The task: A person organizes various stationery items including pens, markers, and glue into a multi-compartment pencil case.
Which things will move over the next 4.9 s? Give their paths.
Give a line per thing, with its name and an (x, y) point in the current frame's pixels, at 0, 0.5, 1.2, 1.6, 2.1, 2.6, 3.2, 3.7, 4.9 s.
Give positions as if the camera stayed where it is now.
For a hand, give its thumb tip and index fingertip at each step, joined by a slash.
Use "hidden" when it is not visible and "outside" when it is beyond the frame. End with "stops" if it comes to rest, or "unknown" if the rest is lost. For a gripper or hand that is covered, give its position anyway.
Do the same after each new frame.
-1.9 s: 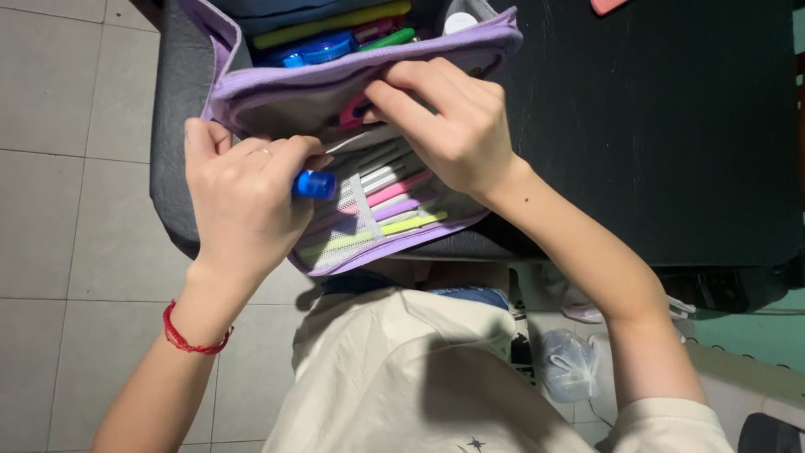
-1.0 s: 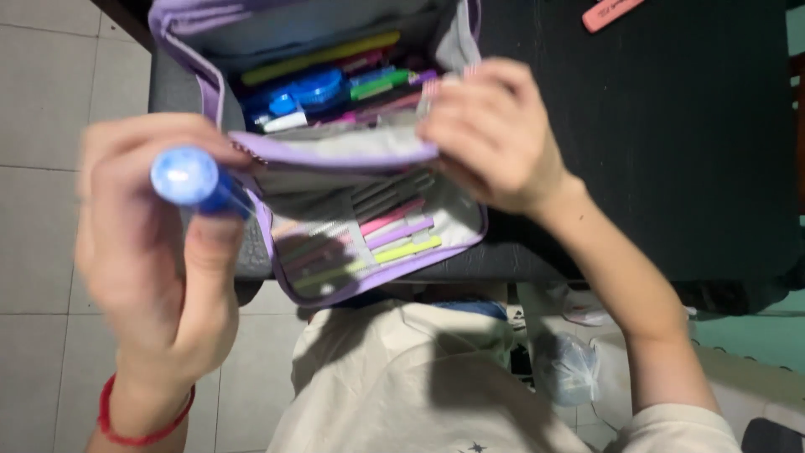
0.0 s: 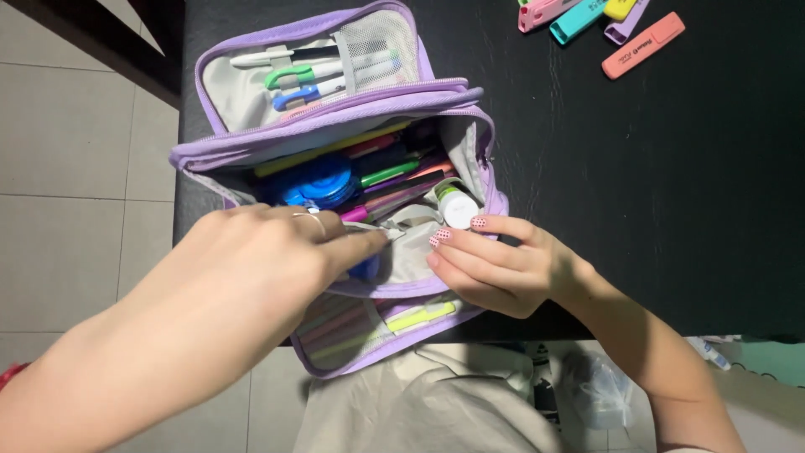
purple multi-compartment pencil case: (346, 182) (348, 181) (347, 184) (346, 184) (354, 176) (367, 194) (368, 211) (356, 187) (366, 189)
blue-capped glue tube: (365, 264) (363, 230) (339, 233) hidden hidden hidden hidden hidden (315, 248)
left hand: (268, 277)/(376, 231) (340, 237)/(331, 218) (266, 219)/(301, 201) (302, 234)/(358, 232) (263, 239)/(295, 245) (290, 305)/(263, 288) (282, 280)/(294, 281) (316, 227)/(307, 256) (284, 157)/(253, 90)
right hand: (441, 266)/(435, 262) (445, 260)/(443, 261) (453, 261)/(447, 260) (458, 264)/(453, 267) (474, 288)/(460, 285) (505, 308)/(483, 311) (497, 324)/(486, 342) (489, 318)/(476, 311) (453, 262)/(444, 247)

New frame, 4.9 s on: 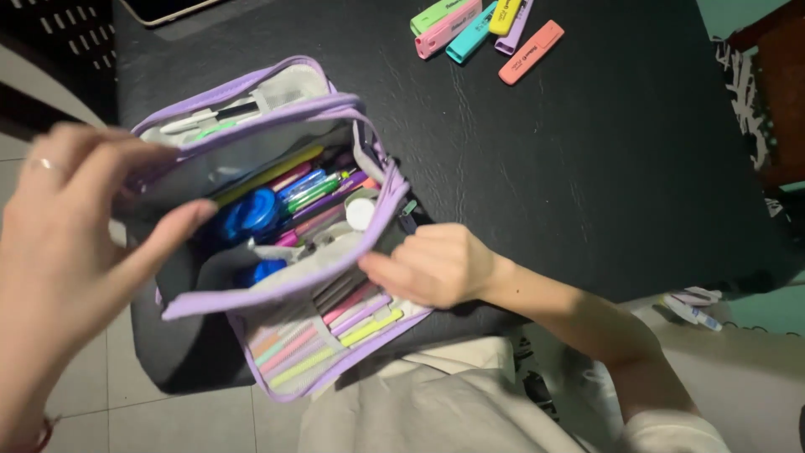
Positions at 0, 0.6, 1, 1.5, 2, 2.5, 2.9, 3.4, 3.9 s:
purple multi-compartment pencil case: (283, 220) (282, 242) (266, 232) (275, 231) (281, 236) (280, 239) (285, 230) stops
coral highlighter: (531, 53) (531, 53) (521, 57) (507, 54) (318, 148) stops
pink highlighter: (448, 30) (448, 30) (448, 30) (448, 30) (448, 30) (448, 30) (448, 30) (387, 75) (248, 177)
left hand: (202, 205)/(166, 155) (316, 219)/(299, 197) (353, 216)/(334, 168) (358, 225)/(331, 189) (350, 183)/(326, 190) (336, 164)/(330, 176) (304, 177)/(297, 185) (283, 187)/(290, 175) (285, 183)/(276, 195)
right hand: (379, 270)/(364, 259) (354, 296)/(356, 268) (555, 41)/(534, 34) (474, 78)/(502, 46) (332, 140)/(321, 153) (300, 137)/(320, 132) outside unknown

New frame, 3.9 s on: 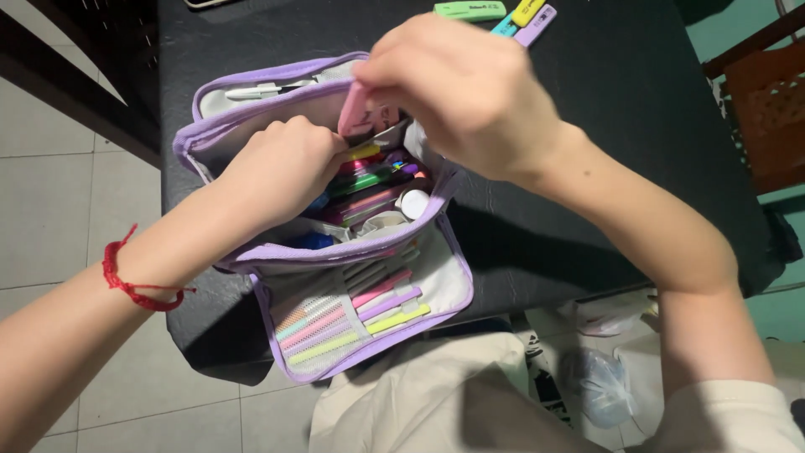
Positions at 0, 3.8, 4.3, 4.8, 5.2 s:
purple multi-compartment pencil case: (330, 205) (336, 196) (335, 207) (342, 194) (350, 195)
green highlighter: (469, 11) hidden (314, 131) (314, 120) (314, 120)
teal highlighter: (506, 26) (506, 26) (506, 26) (498, 37) (495, 42)
left hand: (334, 155)/(322, 169) (267, 160)/(264, 165) (259, 158)/(262, 177) (262, 157)/(252, 173) (235, 168)/(253, 178)

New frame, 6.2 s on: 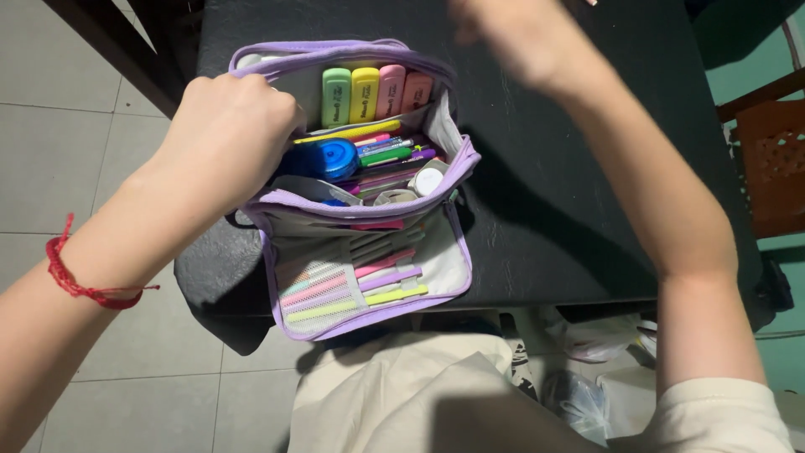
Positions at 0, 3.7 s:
left hand: (253, 130)/(265, 141) (280, 132)/(253, 120)
right hand: (429, 9)/(431, 31) (330, 36)/(319, 31)

